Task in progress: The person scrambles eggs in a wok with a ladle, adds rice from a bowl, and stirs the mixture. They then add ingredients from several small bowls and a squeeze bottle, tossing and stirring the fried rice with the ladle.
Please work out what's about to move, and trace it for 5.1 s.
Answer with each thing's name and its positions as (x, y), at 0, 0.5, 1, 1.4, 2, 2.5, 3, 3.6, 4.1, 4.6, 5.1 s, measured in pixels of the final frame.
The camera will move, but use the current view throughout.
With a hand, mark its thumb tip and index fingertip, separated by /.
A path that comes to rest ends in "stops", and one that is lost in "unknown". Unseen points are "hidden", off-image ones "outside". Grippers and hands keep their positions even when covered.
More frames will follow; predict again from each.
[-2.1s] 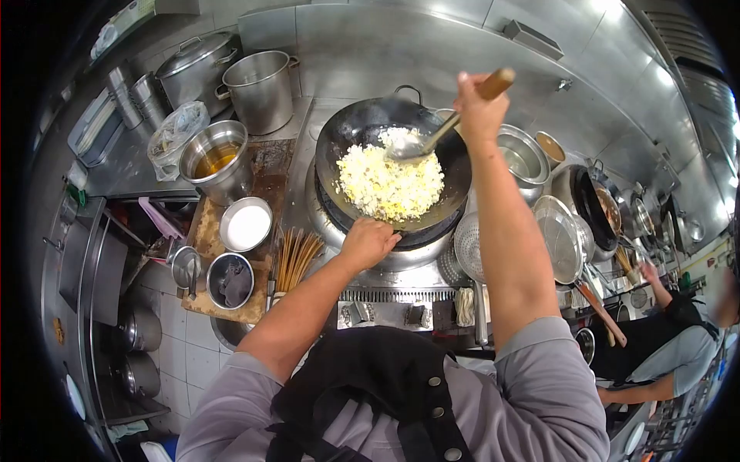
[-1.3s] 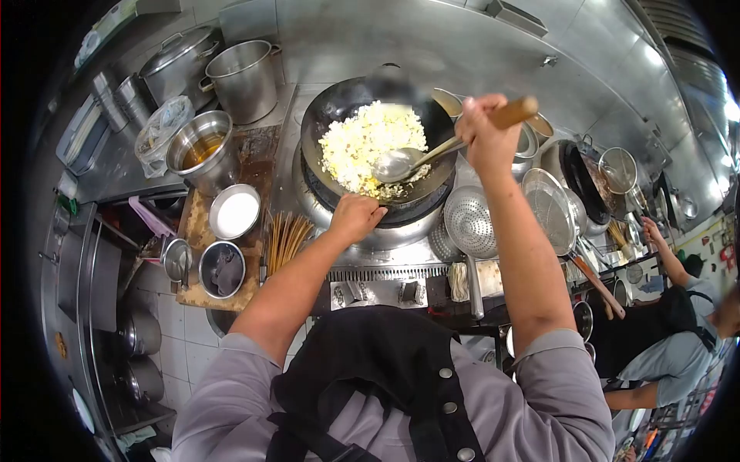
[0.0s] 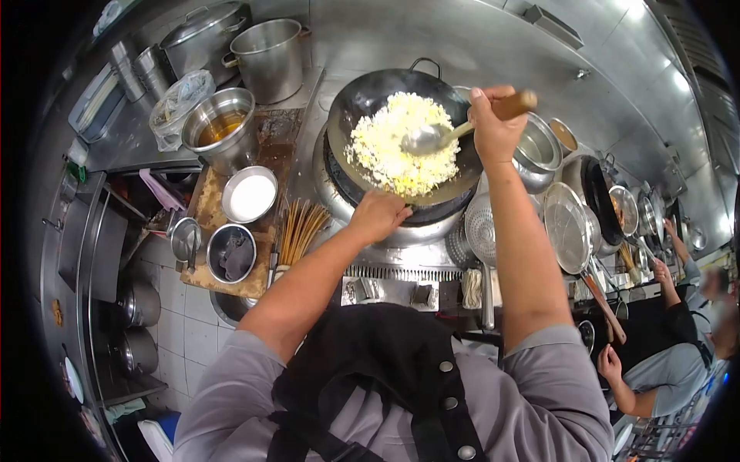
black wok: (405, 139) (408, 138) (405, 138) (408, 137) (409, 137) (405, 136) (409, 134) (408, 134) (411, 132) (413, 134) (416, 164)
steel ladle with wooden handle: (462, 129) (492, 156) (456, 129) (466, 123) (469, 134) (451, 111) (484, 145) (446, 100) (470, 98) (515, 151) (501, 145)
left hand: (410, 209)/(394, 211) (410, 209)/(394, 212) (408, 209)/(394, 210) (411, 210)/(396, 210) (411, 209)/(395, 211) (410, 210)/(398, 210) (410, 213)/(396, 215) (414, 209)/(400, 210) (413, 211)/(401, 210) (418, 208)/(398, 212) (440, 227)/(417, 231)
right hand: (476, 80)/(483, 86) (511, 106)/(522, 111) (458, 86)/(470, 94) (477, 87)/(482, 92) (484, 92)/(490, 97) (462, 78)/(468, 83) (514, 106)/(522, 111) (453, 49)/(461, 59) (490, 57)/(496, 66) (561, 97)/(562, 104) (529, 64)/(532, 75)

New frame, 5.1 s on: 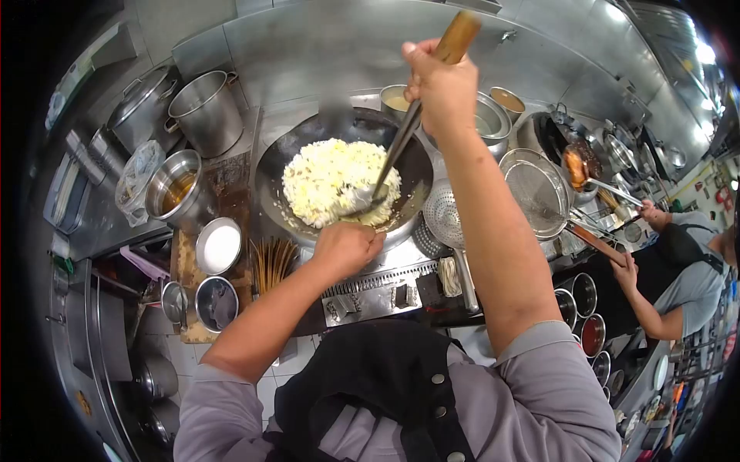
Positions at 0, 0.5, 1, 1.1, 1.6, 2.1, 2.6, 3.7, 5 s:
black wok: (345, 176) (344, 177) (340, 176) (344, 205) (342, 201) (342, 188) (341, 178) (337, 155) (339, 157)
steel ladle with wooden handle: (404, 133) (391, 150) (382, 143) (399, 123) (414, 124) (402, 149) (373, 153) (363, 108) (384, 173)
left hand: (384, 228)/(365, 238) (373, 238)/(355, 248) (375, 259)/(358, 266) (373, 303)/(356, 307) (372, 297)/(354, 300) (369, 262)/(350, 267) (370, 245)/(351, 253) (359, 218)/(345, 225) (356, 220)/(344, 225)
right hand: (405, 45)/(414, 54) (380, 68)/(397, 71) (376, 70)/(390, 70) (411, 34)/(429, 38) outside/(439, 10) (401, 23)/(419, 25) (350, 62)/(368, 62) (351, 45)/(361, 53) (405, 129)/(416, 130)

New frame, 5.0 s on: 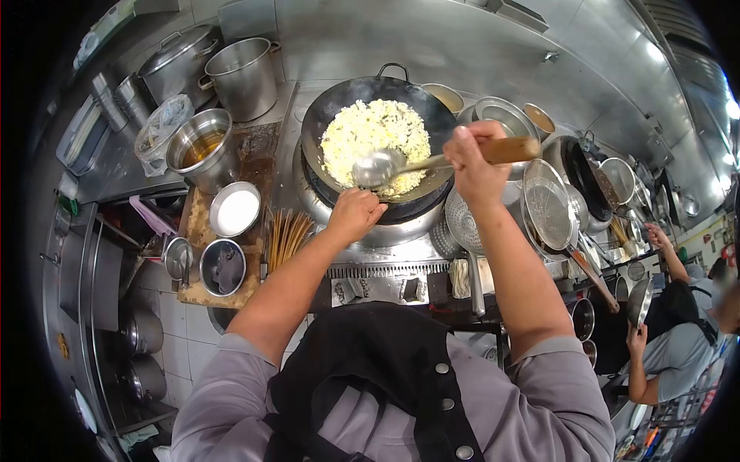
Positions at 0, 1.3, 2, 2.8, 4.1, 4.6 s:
steel ladle with wooden handle: (434, 162) (426, 84) (460, 135) (425, 98) (403, 122) (451, 124)
right hand: (461, 124)/(470, 127) (434, 36)/(440, 44) (491, 88)/(496, 93) (449, 52)/(456, 60) (382, 85)/(395, 87) (465, 88)/(473, 93)

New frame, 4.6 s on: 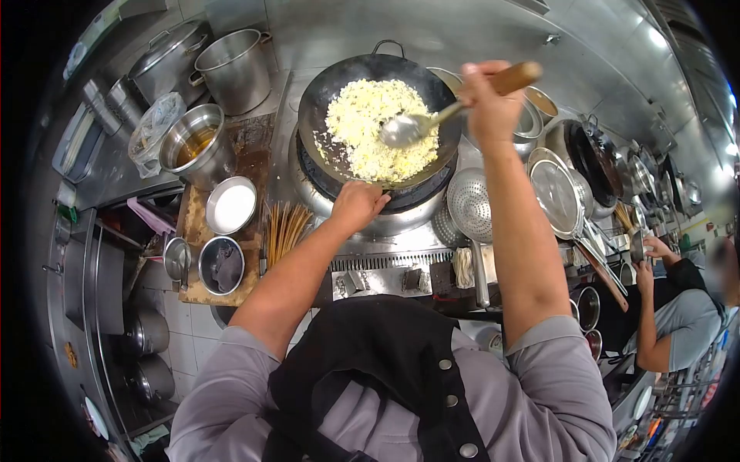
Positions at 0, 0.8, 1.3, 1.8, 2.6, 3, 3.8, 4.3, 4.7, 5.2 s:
black wok: (379, 124) (375, 138) (371, 160) (372, 178) (370, 172) (371, 161) (373, 151) (372, 126) stops
steel ladle with wooden handle: (451, 110) (427, 126) (439, 103) (469, 89) (444, 106) (434, 109) (431, 114) (418, 119) (403, 91) (460, 117)
left hand: (388, 198)/(375, 202) (401, 217)/(382, 225) (395, 260)/(375, 264) (390, 282)/(370, 281) (390, 273)/(371, 272) (394, 259)/(374, 261) (392, 242)/(373, 245) (389, 194)/(372, 198) stops
right hand: (465, 71)/(474, 75) (435, 52)/(447, 59) (457, 34)/(471, 41) outside/(503, 1) (445, 30)/(457, 33) (438, 33)/(448, 43) (434, 37)/(450, 41) (434, 60)/(440, 66) (394, 49)/(406, 55) (483, 73)/(493, 79)

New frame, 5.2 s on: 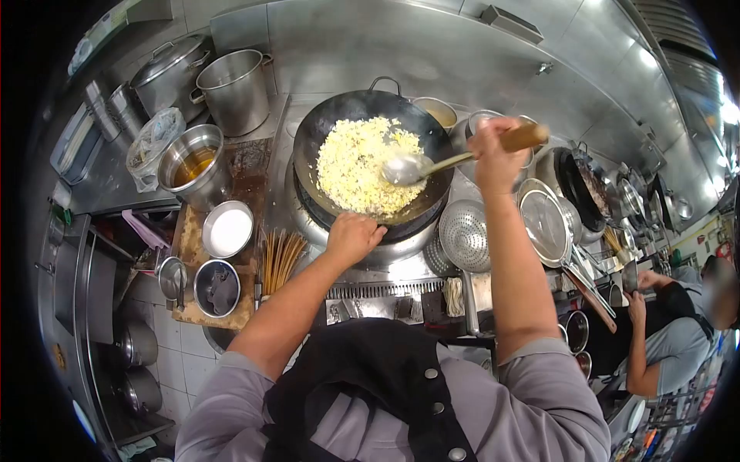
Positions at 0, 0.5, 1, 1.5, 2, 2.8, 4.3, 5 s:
black wok: (373, 158) (371, 159) (369, 160) (375, 159) (373, 157) (370, 155) (386, 175) (376, 212)
steel ladle with wooden handle: (456, 159) (439, 183) (408, 133) (446, 158) (412, 147) (407, 117) (426, 265) (441, 264)
left hand: (385, 230)/(368, 233) (379, 230)/(367, 232) (380, 230)/(368, 232) (379, 230)/(367, 233) (380, 230)/(368, 233) (380, 229)/(369, 231) (392, 257)/(371, 261) (384, 308)/(363, 308)
right hand: (479, 117)/(488, 122) (473, 145)/(487, 148) (412, 68)/(423, 78) (455, 117)/(463, 121) (413, 98)/(422, 103) (415, 59)/(424, 66) (465, 338)/(460, 304) (475, 336)/(473, 302)

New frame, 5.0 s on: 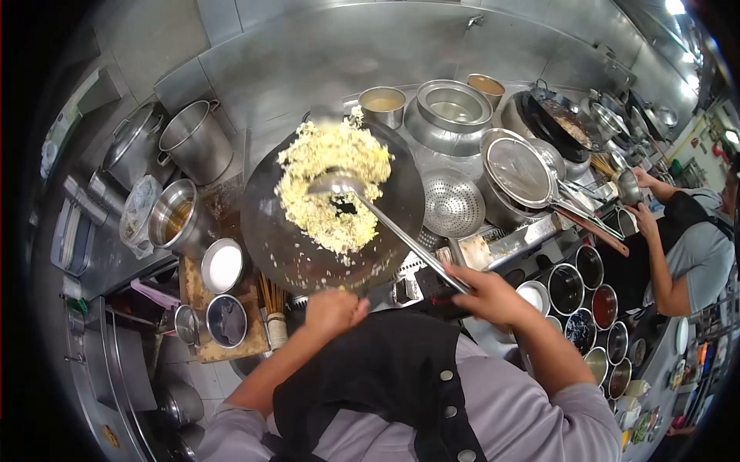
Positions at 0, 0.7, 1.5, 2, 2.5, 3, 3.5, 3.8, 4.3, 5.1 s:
black wok: (332, 206) (327, 171) (321, 166) (325, 163) (327, 171) (329, 173) (328, 180) (325, 179) (320, 167) (321, 165)
steel ladle with wooden handle: (401, 233) (415, 188) (352, 199) (367, 164) (398, 221) (397, 228) (400, 219) (419, 181) (370, 183) (381, 167)
left hand: (366, 293)/(348, 297) (352, 222)/(337, 231) (350, 221)/(338, 227) (349, 218)/(336, 226) (362, 231)/(348, 241) (365, 236)/(350, 246) (364, 251)/(350, 259) (355, 235)/(340, 244) (349, 234)/(339, 219) (350, 220)/(339, 226)
right hand: (458, 296)/(447, 262) (426, 252)/(434, 219) (386, 243)/(379, 219) (379, 201)/(380, 177) (463, 273)/(450, 242) (453, 283)/(442, 250) (452, 269)/(438, 238) (444, 253)/(447, 219) (398, 240)/(397, 216) (387, 198)/(392, 180)

